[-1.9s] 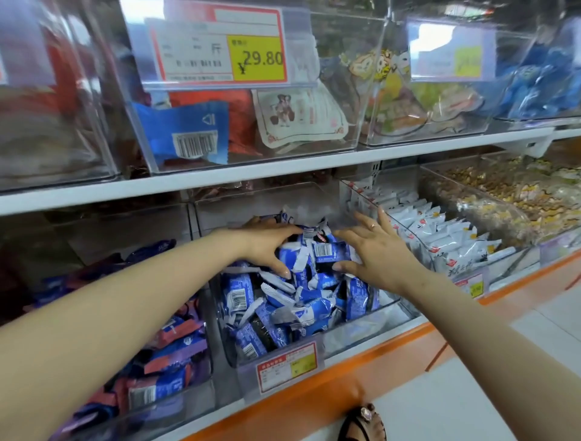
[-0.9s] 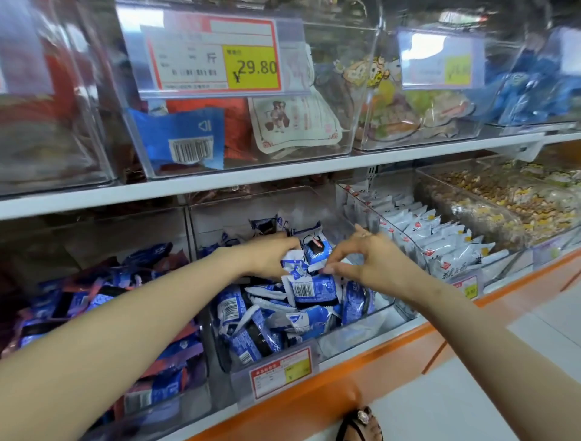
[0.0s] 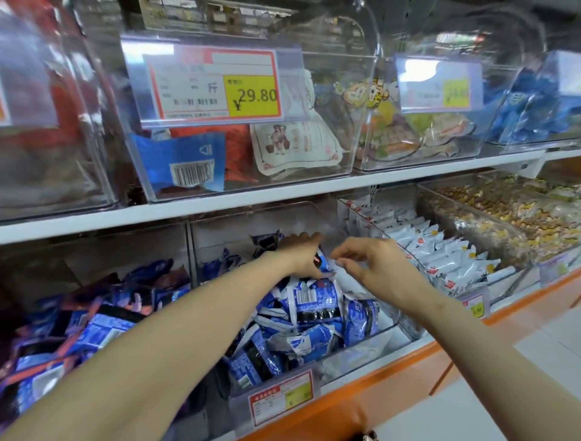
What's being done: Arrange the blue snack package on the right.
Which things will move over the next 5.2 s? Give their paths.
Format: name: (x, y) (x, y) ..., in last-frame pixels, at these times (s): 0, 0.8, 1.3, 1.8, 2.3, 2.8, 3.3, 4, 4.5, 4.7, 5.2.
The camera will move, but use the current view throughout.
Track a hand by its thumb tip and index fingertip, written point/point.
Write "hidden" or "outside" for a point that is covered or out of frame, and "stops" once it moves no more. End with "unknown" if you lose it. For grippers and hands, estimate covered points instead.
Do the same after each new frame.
blue and pink snack packet: hidden (306, 258) (348, 244) (354, 254) (113, 282) hidden hidden hidden hidden hidden hidden
blue and pink snack packet: hidden hidden (313, 259) (314, 235) (49, 292) hidden hidden hidden hidden hidden hidden
left hand: (329, 277)/(323, 242) (283, 251)/(284, 244) (319, 246)/(318, 235) (311, 229)/(309, 225) (17, 306)/(14, 293) (199, 302)/(194, 281) (210, 290)/(204, 273) (208, 283)/(205, 269) stops
right hand: (338, 259)/(329, 257) (313, 267)/(323, 261) (347, 224)/(355, 226) (367, 248)/(376, 250) (144, 271)/(147, 268) (217, 303)/(217, 259) (262, 292)/(247, 268) (239, 333)/(227, 292) (272, 290)/(274, 264) (242, 276)/(242, 239) (229, 270)/(238, 251)

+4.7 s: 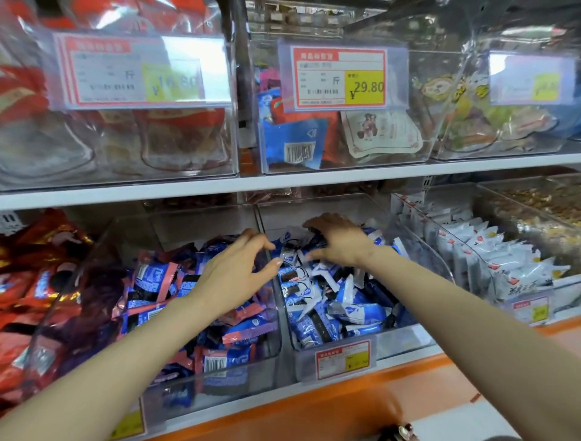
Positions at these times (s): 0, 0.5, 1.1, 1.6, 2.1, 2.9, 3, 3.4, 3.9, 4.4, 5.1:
bunch of blue and white snack packets: hidden hidden hidden hidden hidden (395, 278) (397, 278) (395, 282) (396, 281) (393, 280) (408, 260)
dark blue snack packet: hidden hidden hidden hidden hidden (318, 255) (309, 226) (325, 238) hidden hidden hidden
dark blue snack packet: hidden hidden hidden hidden hidden hidden hidden hidden (321, 239) (313, 214) hidden
left hand: (283, 255)/(277, 243) (284, 254)/(279, 241) (294, 252)/(281, 237) (342, 272)/(339, 231) (313, 252)/(318, 237) (318, 253)/(325, 236) (305, 227)/(312, 212) (328, 243)/(331, 227) (322, 244)/(318, 236) (309, 215)/(307, 208) (365, 257)/(363, 252)
right hand: (302, 255)/(302, 222) (288, 250)/(296, 234) (331, 222)/(330, 211) (391, 245)/(382, 235) (371, 230)/(364, 218) (380, 238)/(369, 236) (386, 240)/(376, 239) (386, 263)/(371, 251) (395, 268)/(371, 250) (407, 309)/(367, 252) (421, 260)/(392, 225)

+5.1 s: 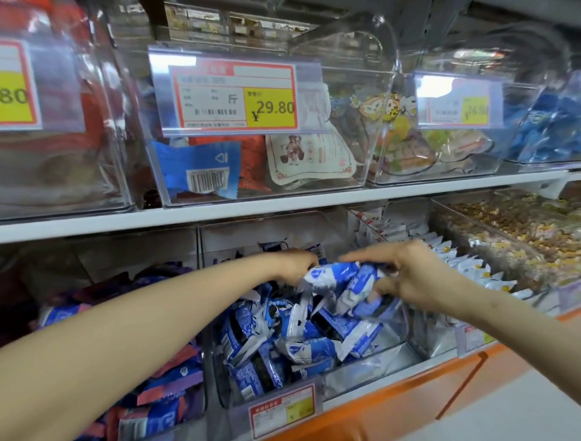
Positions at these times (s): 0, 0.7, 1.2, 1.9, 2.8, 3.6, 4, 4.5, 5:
bunch of blue and white snack packets: (356, 289) (376, 261) (369, 256) (374, 256) (373, 255) (381, 262) (368, 245) (314, 258) hidden
blue and white snack packet: (310, 350) (310, 350) (310, 350) (310, 350) (310, 350) (310, 350) (310, 350) (311, 351) (313, 297)
blue and white snack packet: hidden hidden (257, 255) (235, 267) hidden hidden hidden hidden hidden
blue and white snack packet: (336, 326) (336, 326) (336, 326) (339, 320) (277, 254) hidden hidden hidden hidden
left hand: (318, 281)/(318, 275) (316, 288)/(301, 272) (246, 239)/(246, 216) (336, 330)/(341, 300) (290, 261)/(291, 226) (302, 284)/(303, 261) (295, 269)/(303, 242) (302, 348)/(304, 319) (309, 307)/(308, 276)
right hand: (370, 288)/(337, 252) (378, 261)/(376, 234) (367, 256)/(367, 224) (375, 255)/(374, 225) (372, 249)/(374, 220) (386, 260)/(389, 230) (371, 254)/(379, 226) (314, 258)/(311, 230) (352, 311)/(332, 288)

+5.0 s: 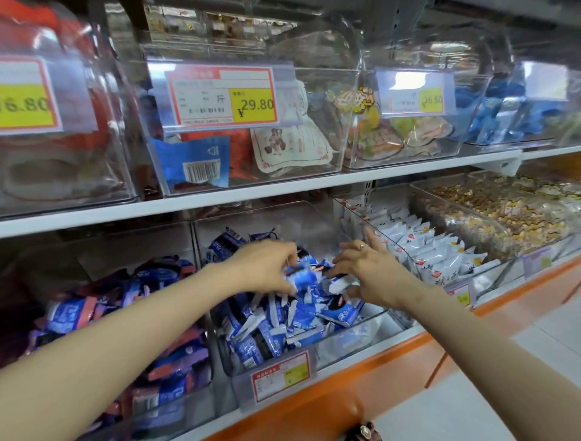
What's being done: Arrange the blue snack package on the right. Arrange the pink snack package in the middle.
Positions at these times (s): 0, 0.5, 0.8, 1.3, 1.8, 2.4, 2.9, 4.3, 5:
blue and white snack packet: (256, 346) (255, 343) (265, 318) (269, 296) hidden hidden hidden hidden hidden
left hand: (300, 286)/(298, 259) (264, 347)/(274, 325) (264, 319)/(268, 299) (262, 260)/(266, 248) (153, 304)/(162, 296) (68, 335)/(77, 323) (104, 330)/(111, 329) (107, 322)/(108, 319) outside
right hand: (340, 289)/(321, 269) (324, 268)/(306, 254) (357, 294)/(317, 290) (324, 301)/(320, 278) (245, 348)/(222, 298) (294, 288)/(286, 259) (259, 356)/(233, 313) (241, 303)/(241, 285) (128, 329)/(121, 306)

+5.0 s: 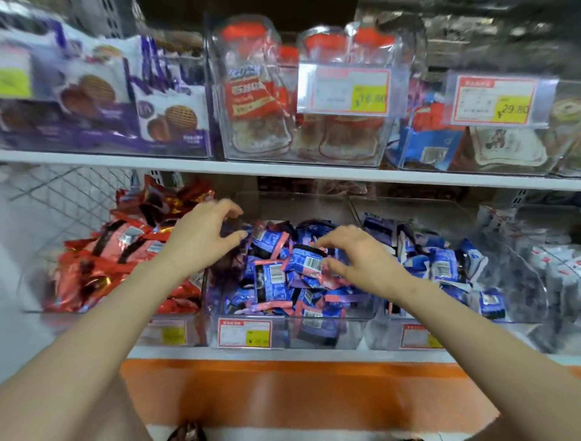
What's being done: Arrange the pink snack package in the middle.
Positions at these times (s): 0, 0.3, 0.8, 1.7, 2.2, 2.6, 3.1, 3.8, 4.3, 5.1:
blue and pink snack packet with barcode: (308, 264) (299, 263) (285, 263) (304, 258) (296, 272) (289, 285) (290, 288) (291, 293) stops
small blue and pink snack packet: hidden hidden hidden hidden hidden hidden hidden (269, 249) (264, 223) hidden
left hand: (243, 232)/(238, 212) (235, 257)/(232, 229) (226, 258)/(232, 231) (234, 259)/(233, 231) (224, 257)/(231, 236) (224, 259)/(230, 238) (230, 260)/(232, 236) (225, 256)/(233, 235) (229, 258)/(235, 236) (235, 263)/(241, 237)
right hand: (320, 260)/(315, 243) (255, 290)/(244, 244) (276, 280)/(268, 245) (290, 267)/(296, 242) (273, 286)/(277, 275) (301, 280)/(298, 272) (256, 261)/(252, 236) (259, 270)/(262, 245) (251, 235)/(265, 221) (265, 308)/(242, 282)

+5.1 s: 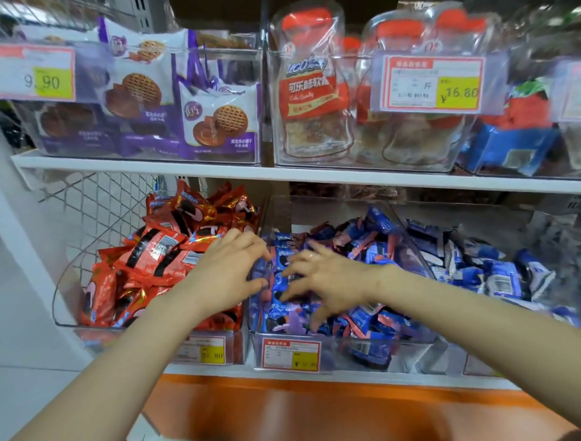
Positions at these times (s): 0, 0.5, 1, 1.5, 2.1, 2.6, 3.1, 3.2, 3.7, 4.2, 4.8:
small blue and pink snack packet: hidden (298, 313) (301, 312) (313, 297) (303, 299) (376, 228) stops
small blue and pink snack packet: hidden hidden hidden hidden hidden (307, 317) (307, 317) (307, 317) (314, 302) (395, 249) (387, 257)
left hand: (275, 275)/(280, 246) (275, 275)/(282, 248) (270, 264)/(282, 244) (269, 266)/(276, 247) (270, 267)/(274, 247) (294, 263)/(299, 248) (277, 248)/(281, 235) (274, 255)/(279, 239) (266, 261)/(280, 247) (282, 261)/(290, 248) (267, 255)/(273, 243)
right hand: (306, 324)/(279, 294) (298, 327)/(295, 291) (295, 329)/(286, 294) (312, 305)/(300, 288) (308, 284)/(299, 275) (365, 235)/(364, 216) (329, 264)/(315, 251) (314, 309)/(289, 287) (322, 312)/(312, 295) (393, 259)/(392, 239) (379, 260)/(392, 249)

